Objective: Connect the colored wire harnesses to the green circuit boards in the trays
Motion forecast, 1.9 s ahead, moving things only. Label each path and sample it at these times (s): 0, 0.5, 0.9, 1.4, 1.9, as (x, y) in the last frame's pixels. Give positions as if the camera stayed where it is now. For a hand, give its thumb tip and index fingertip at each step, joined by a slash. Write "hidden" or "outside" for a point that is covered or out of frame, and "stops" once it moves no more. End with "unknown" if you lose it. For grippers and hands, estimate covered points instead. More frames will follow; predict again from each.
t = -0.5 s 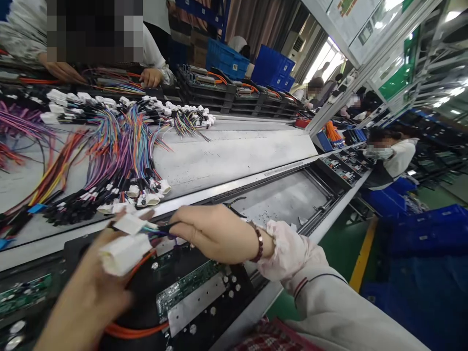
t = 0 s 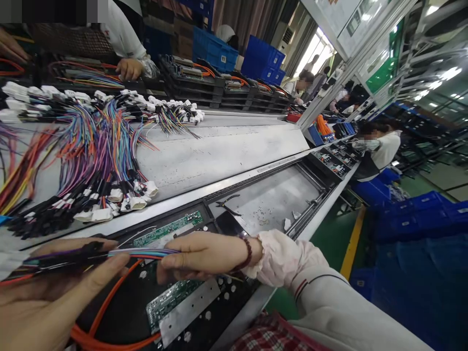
multicolored wire harness with white and yellow connector: (84, 257) (126, 247) (137, 247) (116, 256) (122, 251)
right hand: (158, 265)/(167, 283) (176, 270)/(168, 280) (179, 244)/(175, 246) (172, 253)/(180, 254) (182, 226)/(181, 225)

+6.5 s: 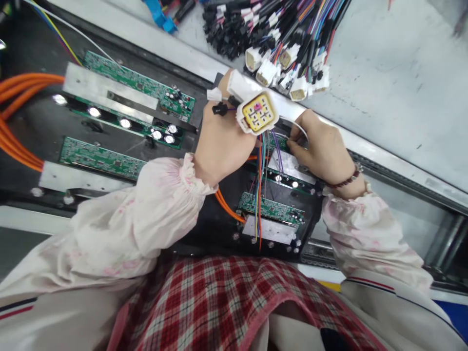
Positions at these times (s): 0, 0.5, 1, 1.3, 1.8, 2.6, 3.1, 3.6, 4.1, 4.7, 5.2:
multicolored wire harness with white and yellow connector: (263, 127) (255, 119) (258, 127) (254, 124) (250, 119) (236, 119) (243, 119) (242, 118) (251, 116) (263, 106) (257, 116)
right hand: (292, 144)/(292, 138) (297, 155)/(295, 157) (282, 141)/(280, 140) (283, 140)/(281, 141) (286, 141)/(283, 140) (262, 121)/(264, 122) (267, 129)/(274, 130) (267, 129)/(270, 129) (290, 114)/(285, 116) (322, 148)/(319, 146) (309, 147)/(307, 145)

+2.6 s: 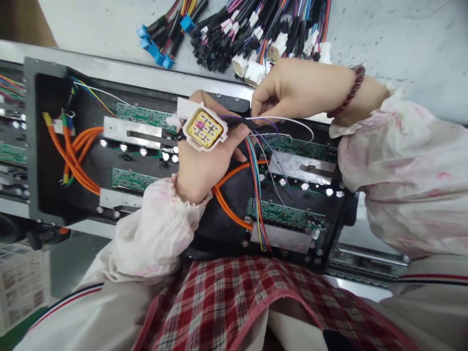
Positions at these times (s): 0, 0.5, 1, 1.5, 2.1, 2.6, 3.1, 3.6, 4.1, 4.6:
multicolored wire harness with white and yellow connector: (230, 129) (231, 130) (230, 129) (229, 130) (244, 114) (243, 124) (244, 119) (242, 121) (243, 115) (243, 124)
right hand: (256, 125)/(259, 125) (263, 132)/(270, 132) (264, 132)/(267, 132) (282, 112)/(278, 116) (325, 145)/(323, 142) (312, 144)/(311, 142) (310, 143)/(312, 144) (298, 146)/(306, 142) (332, 147)/(326, 146) (319, 145)/(317, 144)

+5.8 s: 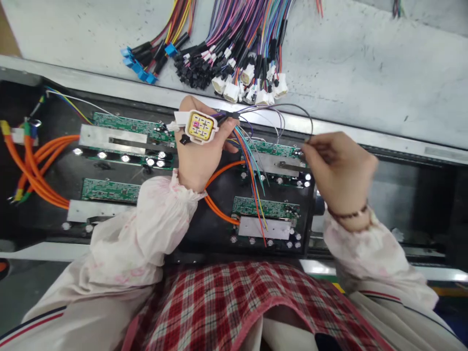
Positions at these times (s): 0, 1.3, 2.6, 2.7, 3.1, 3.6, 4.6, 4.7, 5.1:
right hand: (300, 155)/(299, 154) (290, 152)/(286, 154) (273, 143)/(269, 145) (268, 141)/(264, 142) (263, 143)/(262, 144) (259, 149)/(261, 150) (296, 148)/(298, 148) (296, 148)/(298, 147) (268, 160)/(273, 160)

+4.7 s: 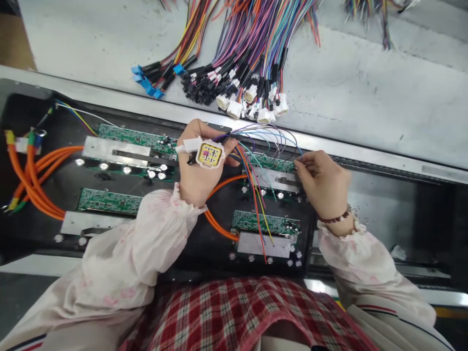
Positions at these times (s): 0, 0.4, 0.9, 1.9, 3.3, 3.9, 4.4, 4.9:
multicolored wire harness with white and yellow connector: (230, 145) (229, 146) (243, 144) (232, 144) (231, 144) (230, 146) (231, 141) (235, 145)
right hand: (297, 164)/(298, 164) (269, 176)/(274, 176) (275, 159)/(274, 159) (267, 175)/(268, 175) (264, 159)/(262, 159) (314, 198)/(318, 203) (319, 177)/(319, 176) (295, 198)/(300, 200)

